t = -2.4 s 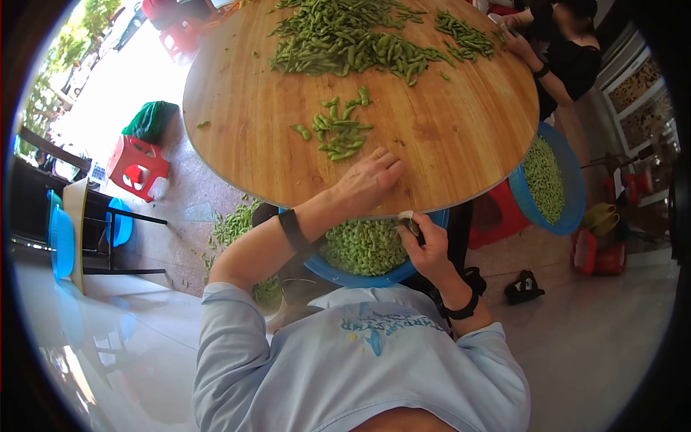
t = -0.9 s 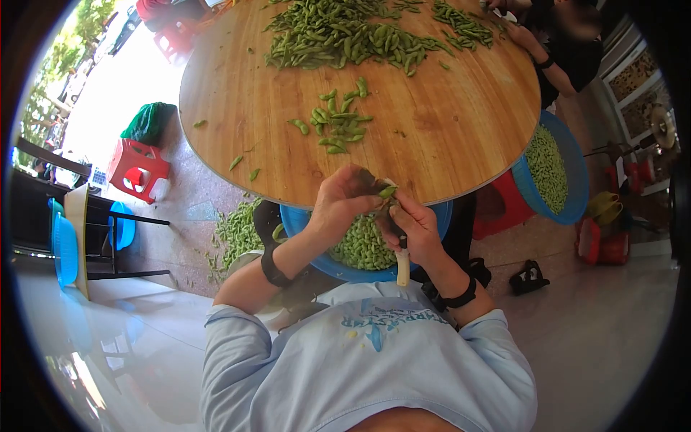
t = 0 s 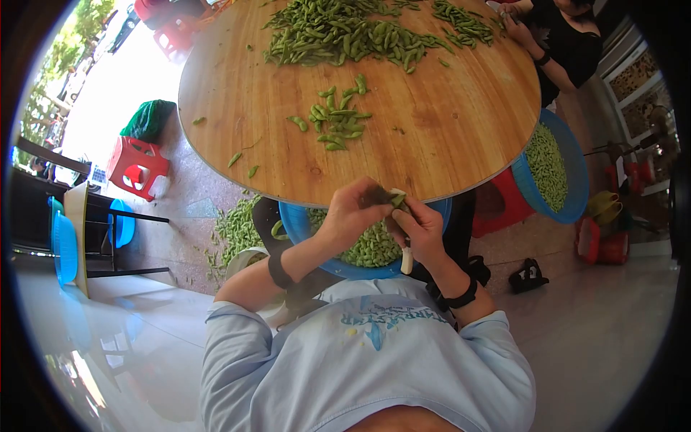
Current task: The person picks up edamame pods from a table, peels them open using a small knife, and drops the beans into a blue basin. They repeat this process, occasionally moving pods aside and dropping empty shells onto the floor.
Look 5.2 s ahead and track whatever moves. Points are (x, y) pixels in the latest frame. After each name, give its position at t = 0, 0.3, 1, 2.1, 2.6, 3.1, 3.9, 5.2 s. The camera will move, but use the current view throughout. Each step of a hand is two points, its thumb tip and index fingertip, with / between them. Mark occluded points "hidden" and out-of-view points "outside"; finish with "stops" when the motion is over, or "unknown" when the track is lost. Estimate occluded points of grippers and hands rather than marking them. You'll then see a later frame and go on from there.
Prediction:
small knife with cream handle: (407, 248) (409, 257) (409, 255) (408, 220) (397, 233) (385, 225) (407, 253) (407, 226)
green edamame pod: (396, 200) (393, 199) (389, 200) (389, 211) hidden hidden hidden hidden
short green edamame pod: (253, 171) (253, 171) (253, 171) (253, 171) (295, 159) hidden hidden hidden
green edamame pod: (299, 123) (299, 123) (299, 123) (299, 123) (299, 123) (301, 122) (385, 192) (388, 195)
left hand: (383, 209)/(380, 192) (381, 214)/(386, 196) (381, 209)/(385, 201) (386, 212)/(387, 212) (290, 163)/(293, 153) (287, 129)/(297, 112) (373, 201)/(378, 200) (377, 211)/(379, 205)
right hand: (395, 217)/(387, 197) (405, 199)/(395, 198) (400, 217)/(388, 191) (393, 221)/(397, 200) (382, 238)/(386, 223) (381, 227)/(374, 207) (399, 206)/(382, 188) (392, 205)/(395, 181)

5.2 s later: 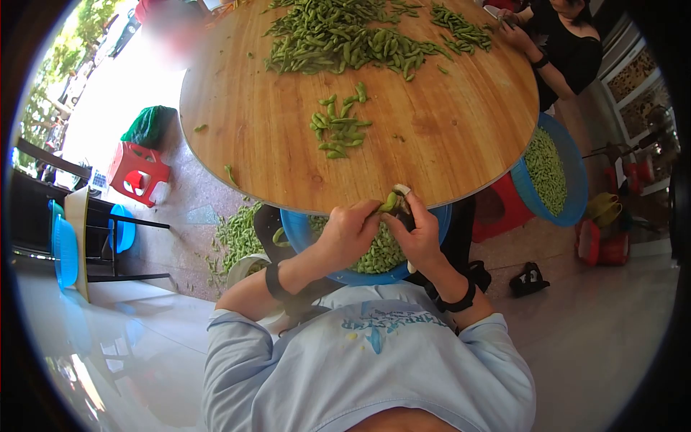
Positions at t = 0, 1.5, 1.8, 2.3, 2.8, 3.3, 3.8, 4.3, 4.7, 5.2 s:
small knife with cream handle: (408, 232) (415, 250) (410, 257) (408, 259) (414, 262) stops
green edamame pod: hidden (385, 175) (393, 195) (388, 200) (392, 203) (393, 203) (389, 211) (394, 205) (392, 203) (392, 209)
left hand: (378, 218)/(380, 212) (379, 185)/(379, 171) (386, 205)/(386, 195) (378, 207)/(380, 200) (382, 213)/(384, 207) (379, 201)/(382, 214) (378, 211)/(393, 212) (392, 213)/(389, 187) (385, 208)/(389, 203) (385, 213)/(389, 209)
right hand: (393, 211)/(396, 189) (412, 205)/(398, 190) (405, 209)/(386, 197) (399, 214)/(381, 204) (404, 209)/(389, 203) (405, 209)/(389, 204) (397, 226)/(392, 203) (406, 221)/(394, 200) (413, 219)/(403, 192) (403, 223)/(389, 199)

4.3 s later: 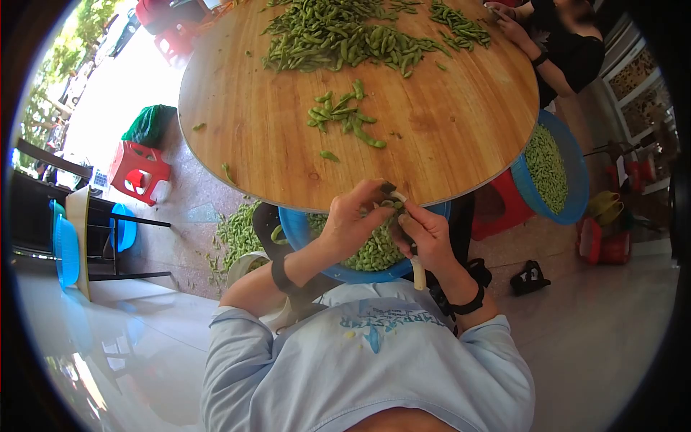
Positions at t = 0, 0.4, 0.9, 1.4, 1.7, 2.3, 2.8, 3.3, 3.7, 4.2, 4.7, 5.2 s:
small knife with cream handle: (416, 259) (417, 259) (412, 257) (410, 234) (408, 222) (388, 236) (393, 228) (437, 240) (410, 252) (405, 259) (406, 241) (406, 224)
green edamame pod: (390, 202) (388, 200) (388, 206) (392, 209) (389, 216) (371, 229) hidden hidden hidden hidden hidden hidden
short green edamame pod: (328, 156) (328, 156) (328, 156) (328, 156) (328, 156) (328, 156) (328, 156) (339, 150) (362, 173) (382, 201) (381, 212) (388, 218)
left hand: (388, 210)/(385, 184) (381, 205)/(385, 200) (381, 210)/(385, 206) (384, 210)/(388, 213) (385, 221)/(384, 216) (361, 244)/(365, 233) (297, 207)/(294, 199) (334, 158)/(337, 148) (354, 179)/(356, 171) unknown
right hand: (402, 218)/(390, 197) (409, 216)/(399, 189) (398, 221)/(385, 197) (393, 220)/(392, 197) (397, 219)/(397, 204) (380, 236)/(382, 229) (377, 233)/(377, 215) (379, 217)/(380, 206) (387, 222)/(383, 195) (392, 217)/(379, 194) (386, 223)/(379, 198) (392, 226)/(393, 208)

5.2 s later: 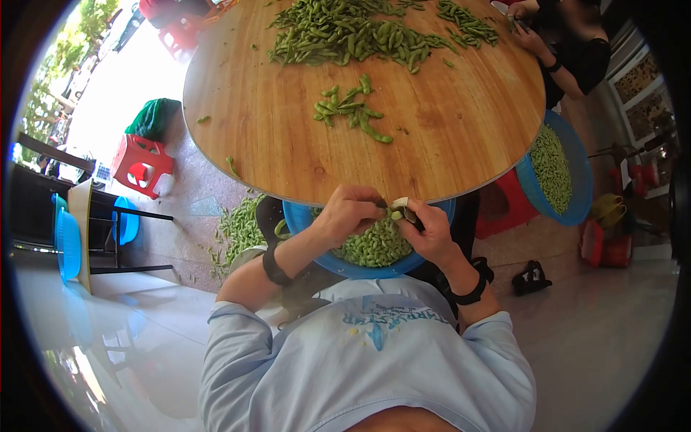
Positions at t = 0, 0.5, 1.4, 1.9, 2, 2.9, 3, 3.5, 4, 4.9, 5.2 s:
small knife with cream handle: (412, 220) (402, 217) (414, 245) (419, 251) (421, 255) (416, 254) (419, 252) (427, 251) (423, 251) (407, 248) (405, 247)
long curved edamame pod: (381, 137) (381, 137) (400, 186) (400, 198) (399, 197) (396, 194) (395, 194) (321, 186) hidden hidden hidden
left hand: (379, 211)/(382, 213) (358, 151)/(367, 142) (387, 193)/(391, 186) (384, 196)/(392, 193) (383, 195)/(391, 197) (383, 189)/(384, 185) (384, 185)/(389, 188) (304, 194)/(313, 177) (327, 115)/(324, 107) (369, 192)/(374, 185) (371, 193)/(377, 189)
right hand: (397, 222)/(400, 204) (393, 224)/(389, 206) (409, 203)/(398, 176) (413, 204)/(396, 190) (413, 206)/(395, 192) (411, 201)/(397, 198) (412, 205)/(398, 200) (417, 214)/(407, 194) (406, 215)/(397, 197) (400, 198)/(383, 183) (396, 198)/(378, 185)

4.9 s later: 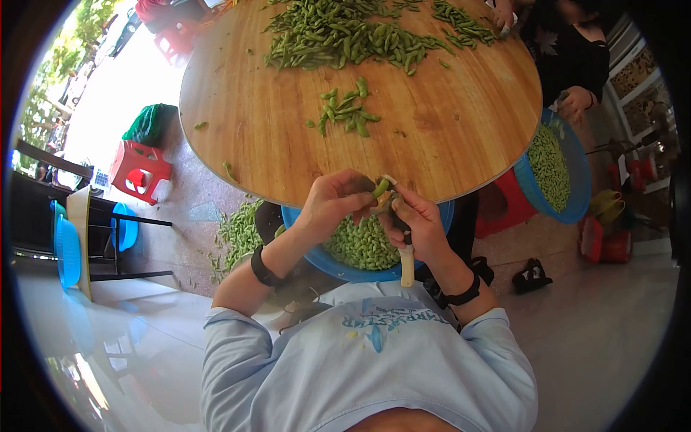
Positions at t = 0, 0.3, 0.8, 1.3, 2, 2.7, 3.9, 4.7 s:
small knife with cream handle: (407, 251) (405, 250) (413, 254) (412, 256) (406, 216) (406, 235) (423, 230) (398, 235)
green edamame pod: (381, 188) (382, 190) (386, 200) (389, 195) (393, 212) (392, 232) (395, 234) hidden
left hand: (368, 196)/(372, 189) (369, 197)/(376, 193) (366, 196)/(372, 193) (376, 203)/(377, 194) (383, 226)/(384, 222) (382, 233)/(384, 230) (141, 431)/outside (315, 216)/(317, 207)
right hand: (399, 201)/(382, 187) (395, 202)/(377, 188) (400, 206)/(382, 196) (402, 202)/(387, 197) (397, 216)/(398, 200) (402, 238)/(403, 228) (413, 235)/(411, 222) (383, 240)/(388, 229)

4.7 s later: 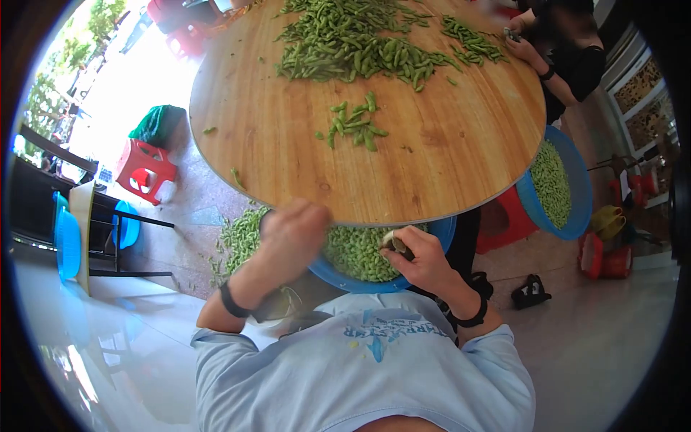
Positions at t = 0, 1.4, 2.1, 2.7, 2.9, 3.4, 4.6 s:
small knife with cream handle: (402, 248) (407, 269) (418, 267) (422, 281) (423, 280) (429, 253) (401, 242)
green edamame pod: hidden (392, 205) (396, 217) (391, 224) (395, 221) (401, 217) (384, 218)
left hand: (322, 226)/(324, 218) (385, 206)/(389, 208) (385, 208)/(396, 213) (384, 236)/(383, 222) (391, 230)/(387, 226) (387, 229)/(397, 218) (374, 233)/(373, 216)
right hand: (387, 253)/(392, 242) (406, 223)/(391, 208) (408, 228)/(389, 216) (409, 231)/(395, 229) (413, 230)/(398, 228) (407, 231)/(406, 208) (388, 242)/(391, 226)

